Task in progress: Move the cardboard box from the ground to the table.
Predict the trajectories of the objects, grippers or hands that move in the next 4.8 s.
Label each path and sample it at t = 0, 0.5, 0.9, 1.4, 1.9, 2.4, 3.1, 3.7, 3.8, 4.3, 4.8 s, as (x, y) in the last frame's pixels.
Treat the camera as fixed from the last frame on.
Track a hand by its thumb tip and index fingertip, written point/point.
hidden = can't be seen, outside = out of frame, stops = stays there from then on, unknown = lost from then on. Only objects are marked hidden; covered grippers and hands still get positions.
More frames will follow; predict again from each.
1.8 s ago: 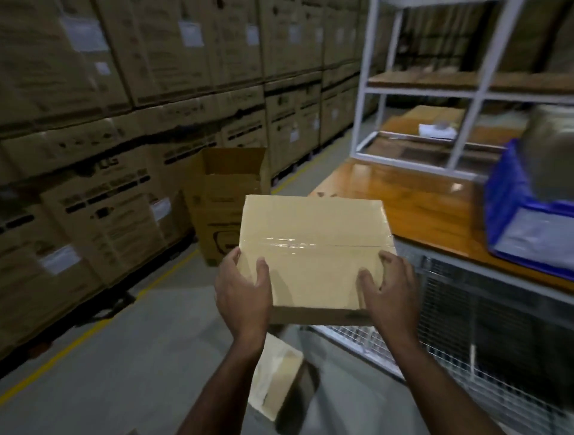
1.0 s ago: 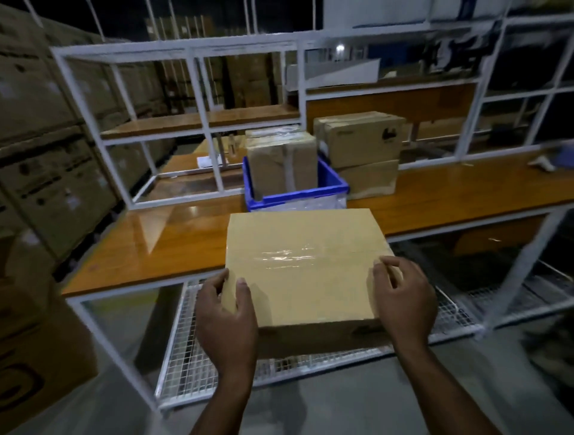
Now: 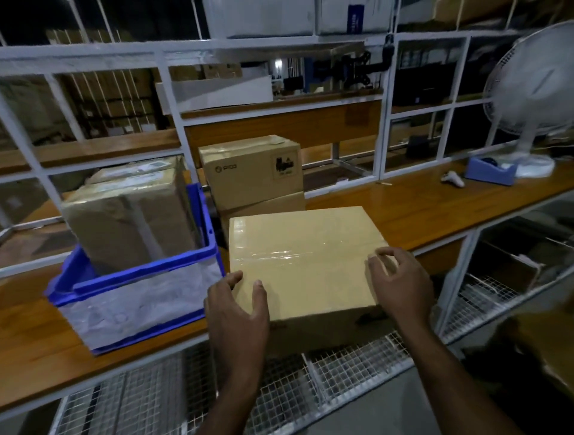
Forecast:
brown taped PICO cardboard box: (309, 276) (299, 242) (299, 240) (302, 240) (301, 239) (301, 239) (297, 220) (296, 214) stops
left hand: (258, 282)/(241, 273) (274, 245)/(251, 238) (283, 229)/(252, 221) (290, 227)/(266, 216) (280, 215)/(276, 208) (271, 215)/(256, 208) (264, 201)/(237, 202) (257, 202)/(231, 193) (266, 200)/(244, 187) (276, 195)/(266, 194) (273, 195)/(256, 185)
right hand: (372, 256)/(377, 254) (336, 223)/(344, 217) (314, 213)/(323, 202) (292, 222)/(294, 205) (281, 217)/(275, 210) (293, 209)/(294, 202) (308, 192)/(330, 173) (318, 185)/(326, 170) (307, 183)/(307, 174) (285, 189)/(289, 188) (283, 190)/(288, 181)

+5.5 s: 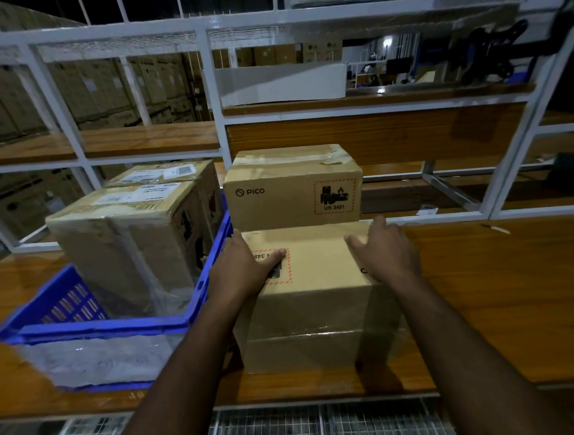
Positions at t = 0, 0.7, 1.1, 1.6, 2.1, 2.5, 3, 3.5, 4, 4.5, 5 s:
brown taped PICO cardboard box: (318, 294) (320, 321) (312, 313) (311, 311) (314, 310) (314, 310) (312, 308) (313, 294) stops
left hand: (284, 249)/(246, 234) (245, 267)/(230, 275) (269, 305)/(237, 294) (290, 300)/(269, 271) (299, 281)/(292, 261) (280, 273)/(263, 251) (279, 270)/(236, 249) (271, 265)/(220, 233) (269, 257)/(244, 233) (280, 259)/(270, 241) (297, 252)/(294, 231)
right hand: (347, 234)/(374, 219) (380, 249)/(398, 261) (352, 293)/(386, 279) (332, 286)/(343, 255) (299, 276)/(299, 261) (317, 265)/(332, 251) (324, 260)/(357, 246) (362, 239)/(409, 216) (362, 251)/(382, 226) (329, 238)/(340, 241) (293, 240)/(294, 238)

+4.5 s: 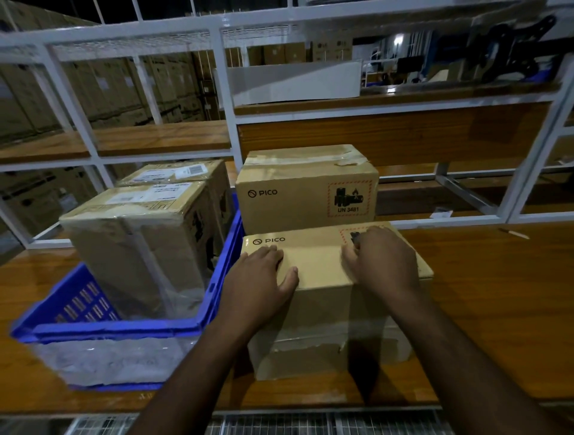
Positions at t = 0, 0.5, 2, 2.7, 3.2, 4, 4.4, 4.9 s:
brown taped PICO cardboard box: (330, 298) (330, 298) (333, 301) (346, 284) (372, 314) (353, 291) (350, 286) (355, 287)
left hand: (294, 263)/(283, 244) (311, 256)/(307, 234) (291, 247)/(258, 226) (274, 262)/(249, 246) (273, 270)/(291, 270) (293, 236)/(297, 225) (306, 239)/(313, 234) (306, 246)/(307, 242)
right hand: (344, 243)/(355, 245) (307, 244)/(308, 241) (346, 236)/(368, 228) (360, 208)/(373, 178) (273, 244)/(301, 254) (369, 231)/(366, 223) (373, 232)/(370, 227) (380, 236)/(384, 228)

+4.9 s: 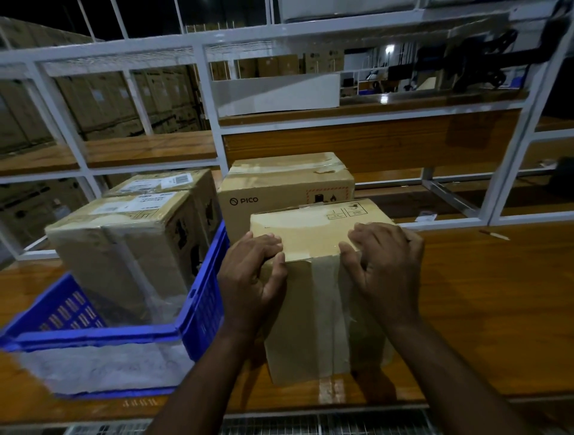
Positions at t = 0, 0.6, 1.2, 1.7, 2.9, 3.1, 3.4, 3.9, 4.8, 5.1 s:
brown taped PICO cardboard box: (325, 289) (327, 286) (315, 289) (315, 331) (302, 288) (302, 288) (302, 288) (330, 292) (479, 272) (483, 283)
left hand: (276, 251)/(279, 247) (295, 329)/(279, 308) (281, 350)/(269, 326) (219, 391)/(224, 330) (275, 245)/(276, 226) (275, 239)/(276, 224) (273, 250)/(270, 230) (236, 276)/(231, 271) (410, 304)/(385, 282) (429, 329)/(396, 282)
right hand: (346, 240)/(353, 232) (369, 309)/(390, 286) (370, 335)/(386, 304) (437, 344)/(432, 303) (293, 240)/(294, 230) (289, 239)/(292, 224) (292, 247)/(289, 230) (354, 262)/(351, 239) outside/(547, 230) (541, 280)/(551, 250)

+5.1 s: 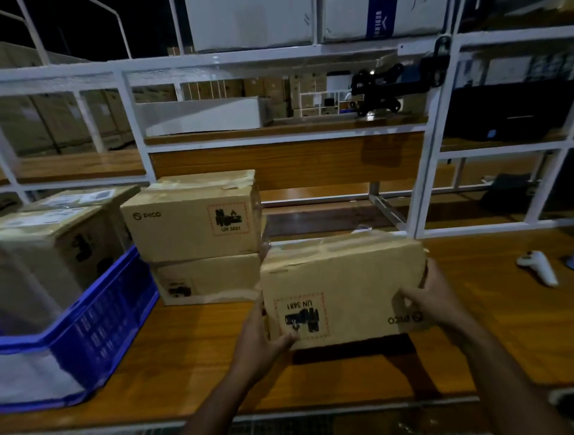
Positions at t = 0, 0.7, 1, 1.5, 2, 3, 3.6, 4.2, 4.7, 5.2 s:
brown taped PICO cardboard box: (343, 291) (322, 259) (315, 246) (314, 239) (316, 240) (294, 269) hidden hidden hidden hidden
left hand: (294, 336)/(273, 292) (297, 289)/(297, 245) (322, 285)/(320, 249) (321, 282)/(319, 242) (322, 290)/(312, 252) (131, 423)/(101, 383) outside outside outside outside
right hand: (394, 288)/(408, 260) (358, 288)/(368, 247) (334, 291)/(346, 246) (331, 273)/(344, 239) (323, 277)/(334, 243) (144, 422)/(150, 361) outside outside outside outside

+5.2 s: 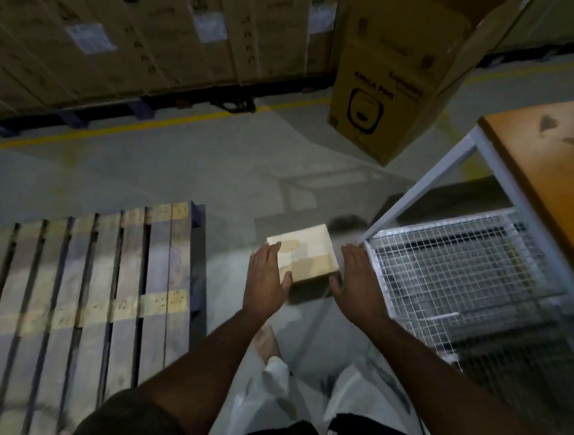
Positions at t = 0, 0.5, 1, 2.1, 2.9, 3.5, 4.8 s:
pale cardboard box with torn patch: (302, 257) (302, 257) (302, 255) (312, 192) (458, 105) outside hidden
left hand: (289, 272)/(278, 244) (301, 250)/(286, 240) (293, 258)/(279, 251) (288, 184)/(263, 174) (403, 39)/outside unknown
right hand: (334, 276)/(346, 247) (324, 248)/(330, 230) (317, 250)/(325, 238) (331, 186)/(350, 175) outside unknown

